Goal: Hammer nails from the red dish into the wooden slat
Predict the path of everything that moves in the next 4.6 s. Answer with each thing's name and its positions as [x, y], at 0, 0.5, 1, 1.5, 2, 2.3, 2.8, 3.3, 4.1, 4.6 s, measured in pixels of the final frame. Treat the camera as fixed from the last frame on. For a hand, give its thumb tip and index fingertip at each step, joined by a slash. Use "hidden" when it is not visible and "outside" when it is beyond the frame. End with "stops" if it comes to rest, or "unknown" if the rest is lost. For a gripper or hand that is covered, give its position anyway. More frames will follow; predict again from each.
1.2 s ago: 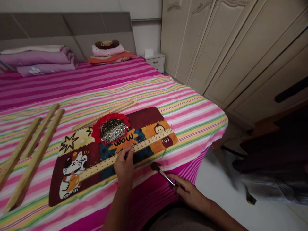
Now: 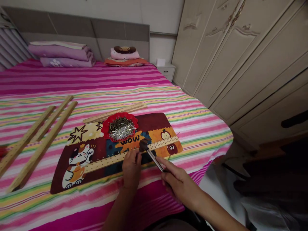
claw hammer with steel shaft: [159, 165] [175, 187] [174, 184] [174, 185] [174, 184] [175, 186] [176, 186] [176, 187] [176, 187] [161, 169]
steel nail: hidden hidden hidden hidden [116, 131] [123, 140] [131, 153] [136, 151] stops
left hand: [139, 153]/[141, 152] [133, 149]/[133, 148] [120, 134]/[121, 136] [120, 134]/[120, 136] [119, 129]/[116, 131] [122, 142]/[118, 138] [133, 155]/[129, 154] [137, 151]/[135, 151] [137, 152]/[138, 151] [135, 153]/[137, 152]
right hand: [162, 174]/[154, 158] [179, 196]/[171, 183] [180, 191]/[172, 179] [180, 193]/[173, 180] [180, 192]/[172, 179] [181, 193]/[173, 179] [181, 193]/[173, 179] [182, 194]/[173, 179] [182, 195]/[173, 180] [165, 180]/[157, 162]

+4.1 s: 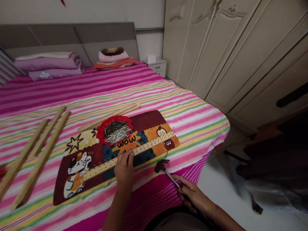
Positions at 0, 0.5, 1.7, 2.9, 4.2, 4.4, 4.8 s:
claw hammer with steel shaft: [174, 182] [153, 168] [169, 182] [168, 182] [170, 183] [170, 183] [166, 183]
steel nail: hidden hidden hidden [104, 137] [126, 154] stops
left hand: [131, 154]/[133, 153] [129, 155]/[132, 154] [110, 138]/[112, 138] [106, 137]/[104, 138] [125, 156]/[125, 153] [126, 155]/[126, 153] [127, 156]/[128, 155]
right hand: [179, 189]/[172, 175] [157, 178]/[150, 161] [173, 187]/[166, 179] [174, 187]/[166, 177] [175, 190]/[167, 177] [176, 190]/[168, 177] [171, 193]/[163, 176]

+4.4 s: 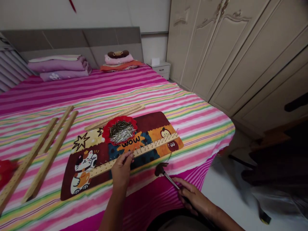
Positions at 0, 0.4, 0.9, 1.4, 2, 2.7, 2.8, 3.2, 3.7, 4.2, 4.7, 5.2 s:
claw hammer with steel shaft: [174, 184] [171, 183] [146, 167] [171, 183] [171, 182] [172, 183] [172, 184] [173, 185] [173, 185] [173, 185] [145, 171] [160, 178]
steel nail: hidden hidden hidden hidden hidden [119, 146] [123, 151] [127, 154] [128, 153] [129, 154] [127, 157] hidden
left hand: [132, 154]/[132, 152] [133, 155]/[133, 154] [131, 156]/[133, 157] [126, 154]/[128, 151] [122, 136]/[123, 138] [118, 149]/[119, 144] [123, 154]/[122, 150] [126, 155]/[125, 154] [126, 155]/[126, 153] [128, 156]/[128, 155] [126, 159]/[128, 158] [126, 159]/[128, 158]
right hand: [180, 190]/[172, 178] [176, 192]/[167, 176] [149, 175]/[141, 162] [175, 189]/[168, 176] [176, 186]/[169, 177] [176, 188]/[169, 177] [177, 188]/[170, 177] [177, 190]/[170, 177] [177, 189]/[170, 178] [176, 191]/[169, 179] [150, 180]/[141, 166] [163, 186]/[156, 170]

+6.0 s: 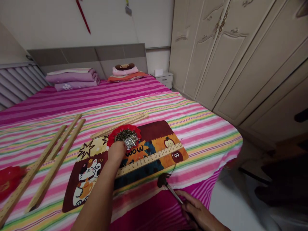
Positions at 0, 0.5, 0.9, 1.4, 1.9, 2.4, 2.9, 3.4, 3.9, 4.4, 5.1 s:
claw hammer with steel shaft: [177, 197] [177, 197] [178, 200] [178, 200] [178, 200] [175, 204] [137, 185] [169, 205] [175, 201] [175, 199] [175, 204]
steel nail: hidden [118, 143] [121, 163] [125, 169] [127, 166] [127, 168] [126, 170] hidden hidden hidden hidden
left hand: [125, 147]/[126, 150] [120, 144]/[117, 142] [121, 168]/[119, 161] [126, 171]/[123, 169] [126, 168]/[125, 167] [127, 171]/[127, 170] [125, 173]/[127, 172] [125, 173]/[127, 171] [123, 148]/[125, 149] [121, 143]/[120, 147] [117, 176]/[116, 175]
right hand: [182, 203]/[174, 191] [181, 203]/[174, 191] [182, 205]/[174, 192] [183, 206]/[175, 192] [182, 203]/[175, 192] [179, 211]/[171, 197] [143, 193]/[131, 180] [173, 212]/[162, 197] [179, 207]/[170, 199] [180, 205]/[171, 196] [179, 209]/[172, 197]

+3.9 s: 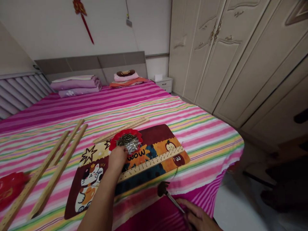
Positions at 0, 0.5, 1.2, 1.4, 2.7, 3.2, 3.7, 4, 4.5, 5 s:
claw hammer with steel shaft: [178, 206] [178, 204] [178, 209] [179, 210] [152, 204] [176, 208] stops
left hand: [126, 152]/[128, 153] [124, 147]/[123, 151] [121, 179]/[119, 179] [122, 177]/[121, 177] [121, 181]/[123, 179] [118, 159]/[120, 157] [120, 152]/[122, 153] [120, 154]/[122, 156] [120, 154]/[122, 155] [114, 150]/[112, 150]
right hand: [183, 212]/[173, 204] [183, 209]/[174, 200] [183, 213]/[175, 202] [183, 213]/[175, 201] [156, 213]/[145, 195] [181, 214]/[171, 202] [180, 211]/[171, 201] [181, 212]/[172, 201] stops

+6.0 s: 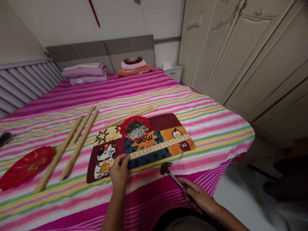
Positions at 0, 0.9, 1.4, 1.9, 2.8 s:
claw hammer with steel shaft: [179, 184] [140, 168] [166, 188] [179, 192] [183, 179]
wooden slat studded with nails: [151, 149] [151, 149] [146, 151] [152, 148] [166, 142]
left hand: [129, 155]/[127, 156] [127, 160]/[128, 158] [118, 166]/[116, 164] [118, 167]/[115, 163] [137, 132]/[137, 134]
right hand: [183, 186]/[176, 178] [144, 173]/[134, 163] [170, 196]/[160, 183] [183, 199]/[172, 188] [188, 182]/[179, 176]

